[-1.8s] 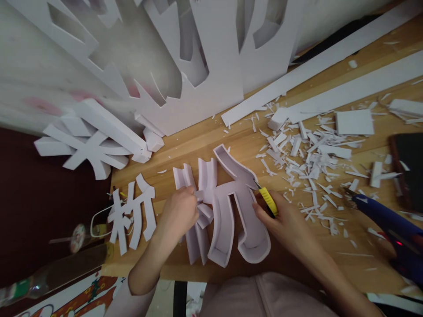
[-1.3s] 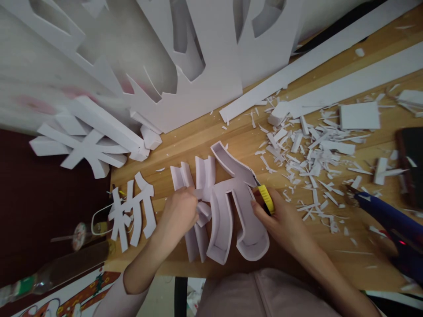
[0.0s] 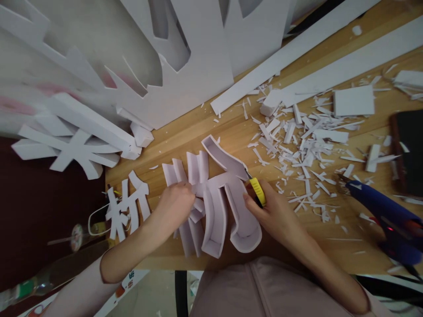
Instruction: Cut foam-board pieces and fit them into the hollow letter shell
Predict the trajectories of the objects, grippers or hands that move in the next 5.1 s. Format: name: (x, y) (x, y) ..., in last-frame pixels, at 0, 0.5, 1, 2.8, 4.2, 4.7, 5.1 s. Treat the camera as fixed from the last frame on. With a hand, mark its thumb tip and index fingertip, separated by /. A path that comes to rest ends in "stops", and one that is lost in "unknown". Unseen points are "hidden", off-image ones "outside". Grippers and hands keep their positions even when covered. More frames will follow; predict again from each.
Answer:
yellow utility knife: (256, 188) (257, 187) (258, 185) (279, 184) (275, 172) (248, 163) (248, 163)
small white foam-board strip: (197, 190) (191, 191) (187, 196) (184, 199) (186, 200) stops
left hand: (179, 200)/(186, 204) (183, 195)/(185, 203) (183, 196)/(185, 202) (185, 204)/(183, 191) (185, 204)/(185, 197) stops
right hand: (245, 194)/(247, 192) (245, 194)/(247, 191) (242, 193)/(246, 189) (264, 193)/(275, 189) (273, 179)/(276, 170) unknown

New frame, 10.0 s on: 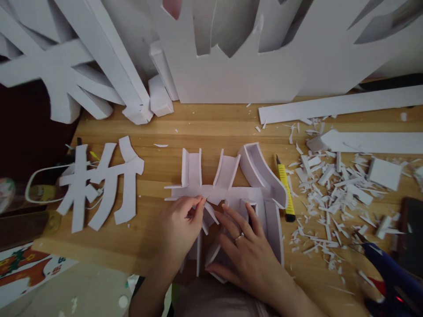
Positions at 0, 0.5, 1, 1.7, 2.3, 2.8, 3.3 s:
left hand: (202, 198)/(204, 203) (202, 198)/(204, 203) (202, 198)/(204, 203) (250, 216)/(248, 228) (270, 242)/(262, 233) unknown
right hand: (205, 268)/(216, 240) (204, 266)/(216, 240) (206, 264)/(213, 233) (217, 258)/(215, 234) outside/(312, 316) unknown

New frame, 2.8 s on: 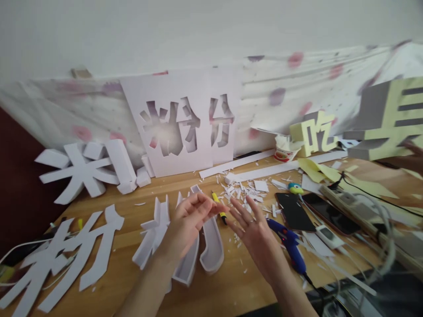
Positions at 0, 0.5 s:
left hand: (212, 200)/(211, 209) (248, 193)/(245, 194)
right hand: (259, 222)/(245, 194) (241, 214)/(233, 213)

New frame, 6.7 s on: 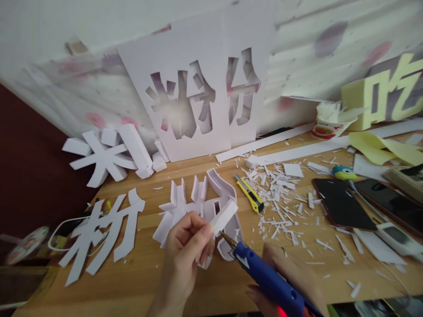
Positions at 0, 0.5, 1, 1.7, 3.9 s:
blue hot glue gun: (272, 282) (274, 283) (278, 277) (278, 274) (251, 289)
small white foam-board strip: (224, 217) (218, 226) (212, 230) (209, 231) (206, 219)
left hand: (211, 222)/(204, 243) (206, 228)/(199, 249) (201, 234)/(192, 254) (198, 235)/(190, 254) (197, 227)/(192, 244)
right hand: (246, 281)/(270, 289) (243, 279)/(270, 285) (249, 270)/(269, 282) (246, 275)/(267, 278) outside/(259, 295)

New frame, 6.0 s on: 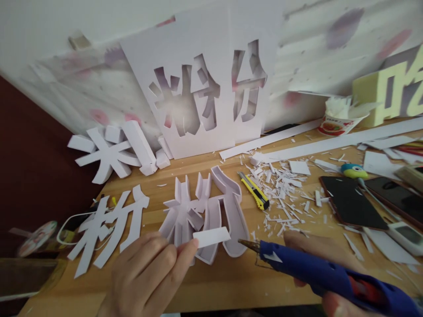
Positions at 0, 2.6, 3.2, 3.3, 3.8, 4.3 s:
blue hot glue gun: hidden (290, 200) (286, 207) (293, 208) (328, 215) (325, 212)
small white foam-board strip: (211, 237) (177, 203) (186, 198) (186, 199) (188, 202) (189, 196)
left hand: (174, 256)/(200, 241) (161, 209)/(165, 210) (174, 205)/(174, 205) (174, 207)/(174, 205) (172, 210)/(175, 209) (179, 192)/(177, 198)

